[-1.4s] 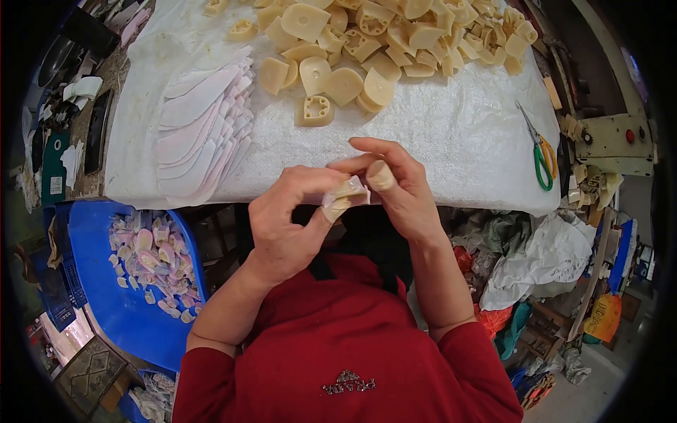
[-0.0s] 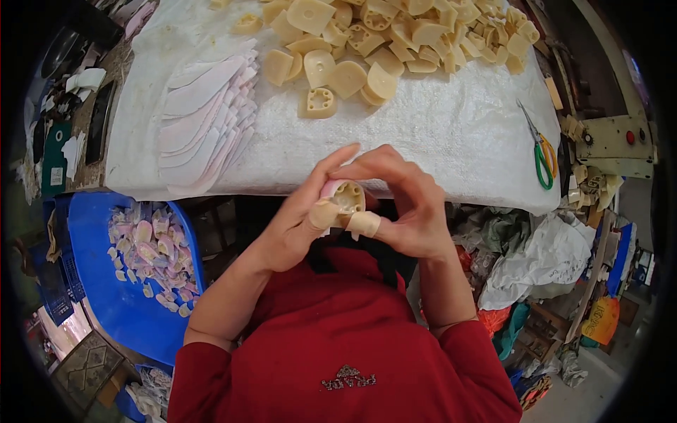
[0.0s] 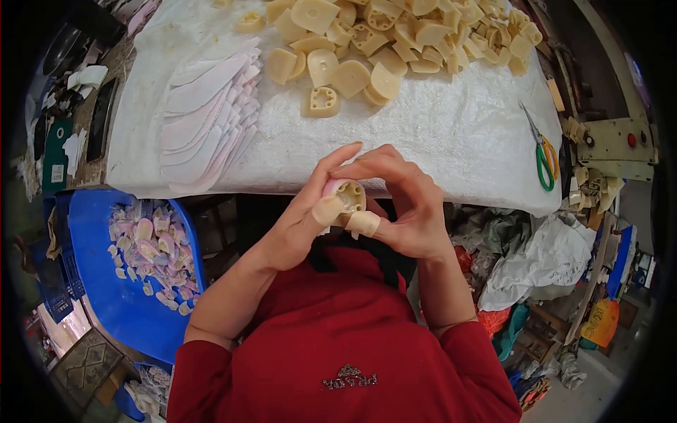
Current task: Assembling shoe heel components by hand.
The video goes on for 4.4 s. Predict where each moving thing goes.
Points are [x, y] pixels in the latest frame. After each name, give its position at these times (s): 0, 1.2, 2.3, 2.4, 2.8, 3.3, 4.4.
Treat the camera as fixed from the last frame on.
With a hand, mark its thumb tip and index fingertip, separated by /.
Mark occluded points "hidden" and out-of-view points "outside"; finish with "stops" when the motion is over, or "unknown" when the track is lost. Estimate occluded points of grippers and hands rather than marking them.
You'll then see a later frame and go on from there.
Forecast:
beige heel block with pink cover: [345, 197] [336, 177] [343, 192] [345, 188] [349, 194] [335, 189] hidden
left hand: [339, 202]/[356, 149] [331, 180]/[329, 132] [335, 204]/[351, 163] [342, 202]/[350, 161] [364, 199]/[346, 170] [343, 189]/[323, 166] [192, 137]/[173, 109]
right hand: [346, 221]/[353, 166] [353, 183]/[332, 152] [353, 169]/[350, 170] [359, 161]/[353, 160] [365, 165]/[348, 167] [344, 172]/[333, 156] [240, 90]/[227, 92]

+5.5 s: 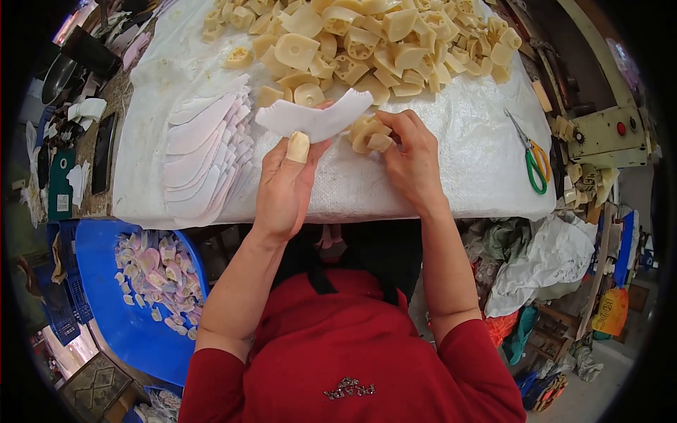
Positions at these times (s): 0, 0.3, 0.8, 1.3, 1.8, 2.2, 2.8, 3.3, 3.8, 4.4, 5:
beige plastic heel block: [367, 133] [372, 122] [396, 146] [386, 193] [345, 214] [344, 207] [339, 198] [348, 218] [343, 217] [339, 225] [347, 207]
curved white-backed purple cover strip: [313, 119] [314, 125] [319, 134] [312, 177] [307, 189] [305, 195] [332, 208] [336, 213] [333, 232] [354, 204] [354, 200]
left hand: [304, 136]/[323, 103] [313, 139]/[337, 115] [304, 144]/[328, 125] [292, 184]/[318, 163] [306, 213]/[329, 185] [303, 216]/[327, 189] [322, 209]/[327, 187] [345, 220]/[335, 210] [341, 223]/[334, 220] [332, 235]/[326, 235] [332, 221]/[331, 222]
right hand: [386, 143]/[379, 115] [367, 131]/[380, 108] [386, 157]/[398, 128] [382, 204]/[391, 174] [357, 211]/[359, 200] [352, 205]/[355, 191] [357, 217]/[349, 205] [353, 228]/[350, 215] [353, 226]/[351, 216] [383, 200]/[364, 194] [369, 203]/[349, 193]

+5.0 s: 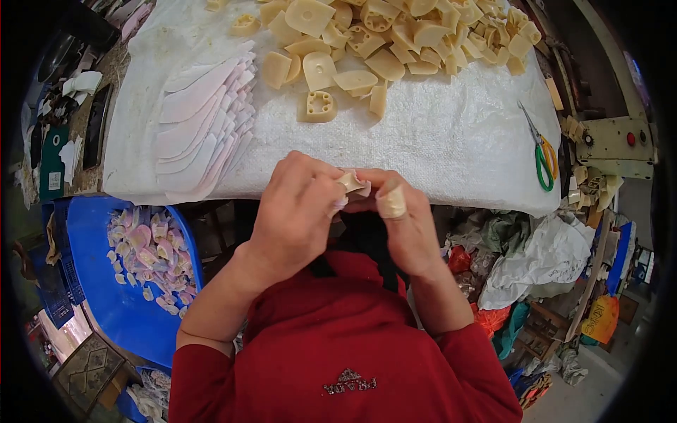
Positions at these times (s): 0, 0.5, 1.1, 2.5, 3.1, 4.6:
beige plastic heel block: [354, 185] [355, 198] [351, 181] [359, 216] [338, 183] [350, 198]
curved white-backed purple cover strip: [361, 179] [365, 209] [351, 190] [342, 198] [327, 178] [351, 179]
left hand: [336, 200]/[335, 201] [343, 205]/[336, 205] [348, 181]/[341, 177] [336, 206]/[351, 150] [340, 188]/[324, 137] [361, 203]/[341, 174]
right hand: [378, 182]/[355, 170] [356, 187]/[348, 164] [357, 182]/[359, 173] [351, 183]/[335, 183] [354, 194]/[338, 154] [375, 170]/[350, 173]

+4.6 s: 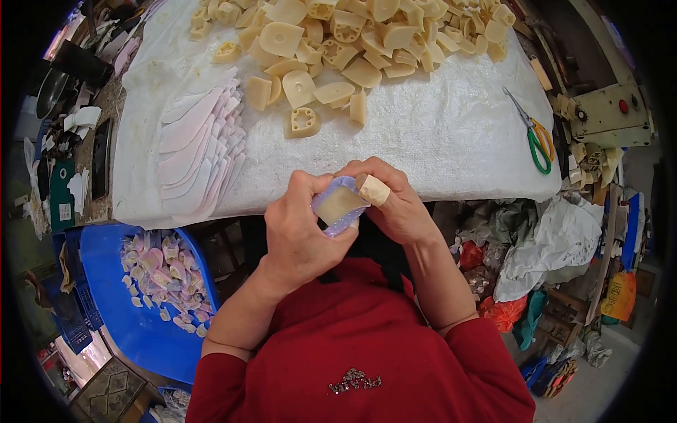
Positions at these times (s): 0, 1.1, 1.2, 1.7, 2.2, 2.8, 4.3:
beige plastic heel block: [340, 205] [193, 235] [158, 251] hidden hidden hidden hidden
curved white-backed purple cover strip: [338, 187] [189, 220] [155, 241] hidden hidden hidden hidden
beige plastic heel block: [358, 107] [358, 107] [358, 107] [358, 107] [358, 107] [354, 124] [330, 194]
curved white-backed pink cover strip: hidden [186, 126] [186, 126] [181, 132] [249, 174] [281, 167] [289, 186]
left hand: [353, 209]/[328, 184] [210, 230]/[176, 219] [171, 251]/[144, 243] [191, 191]/[178, 168] [257, 189]/[276, 160] [262, 169]/[293, 153] [298, 199]/[324, 176]
right hand: [360, 176]/[338, 181] [282, 148]/[270, 130] [265, 142]/[254, 121] [230, 118]/[206, 113] [318, 177]/[287, 173] [363, 133]/[356, 110] [343, 192]/[338, 177]

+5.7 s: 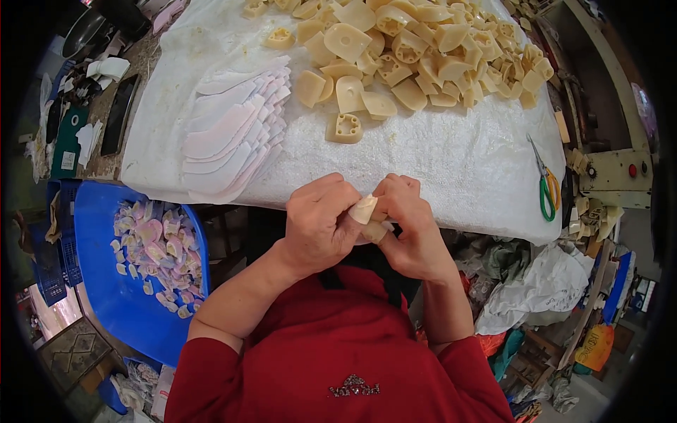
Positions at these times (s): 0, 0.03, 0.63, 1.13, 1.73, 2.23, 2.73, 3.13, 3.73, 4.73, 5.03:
beige plastic heel block: [372, 217] [372, 217] [343, 188] [377, 210] [376, 227] [369, 203] [376, 202] [378, 204] [368, 215] [364, 199] [358, 192]
curved white-backed pink cover strip: hidden hidden [365, 171] [383, 200] [386, 240] [377, 198] [374, 212] [384, 214] [361, 197] [354, 193] [352, 182]
left hand: [373, 207]/[361, 206] [373, 207]/[359, 207] [339, 204]/[337, 201] [360, 226]/[362, 221] [362, 228]/[356, 234] [366, 209]/[358, 199] [374, 205]/[367, 197] [365, 217]/[370, 214] [362, 214]/[367, 177] [363, 204]/[353, 155] [362, 224]/[343, 139]
right hand: [370, 228]/[368, 213] [369, 229]/[366, 216] [389, 211]/[387, 198] [408, 204]/[385, 199] [387, 220]/[377, 191] [402, 199]/[392, 163] [377, 207]/[381, 194] [393, 208]/[385, 180] [374, 225]/[375, 192] [380, 200]/[353, 170] [393, 201]/[382, 157]

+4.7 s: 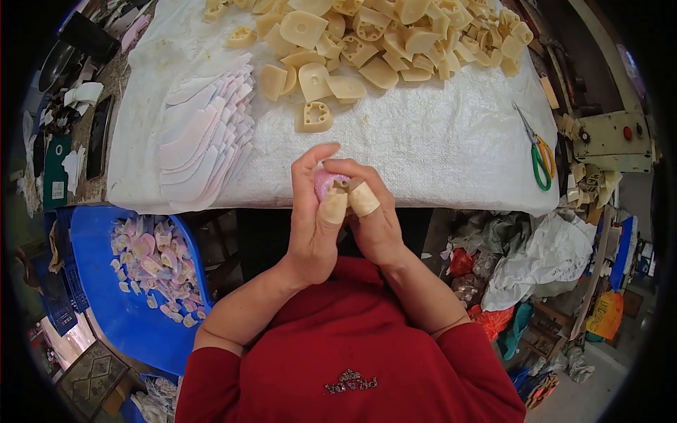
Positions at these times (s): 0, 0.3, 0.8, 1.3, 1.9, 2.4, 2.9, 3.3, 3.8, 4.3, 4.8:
beige plastic heel block: [335, 187] [326, 181] [350, 197] [353, 202] [349, 199] [306, 191] [137, 252] hidden hidden hidden hidden
curved white-backed pink cover strip: [325, 182] [319, 171] [352, 179] [358, 181] [354, 175] [314, 170] [135, 242] hidden hidden hidden hidden
curved white-backed cover strip: hidden hidden hidden hidden hidden hidden [178, 143] [178, 143] [178, 143] [196, 147] [275, 166]
left hand: [332, 193]/[321, 143] [331, 214]/[308, 128] [342, 211]/[341, 166] [356, 215]/[349, 181] [355, 205]/[337, 183] [330, 198]/[292, 173] [146, 247]/[126, 251] [149, 208]/[128, 190] [168, 154]/[166, 123] [186, 145]/[179, 116] [292, 181]/[306, 149]
right hand: [353, 187]/[324, 159] [365, 186]/[353, 141] [376, 161]/[351, 172] [375, 172]/[355, 179] [375, 176]/[342, 174] [440, 163]/[368, 147] [336, 154]/[304, 130] [222, 141]/[203, 127] [246, 133]/[233, 130] [254, 126]/[235, 123] [345, 167]/[323, 161]

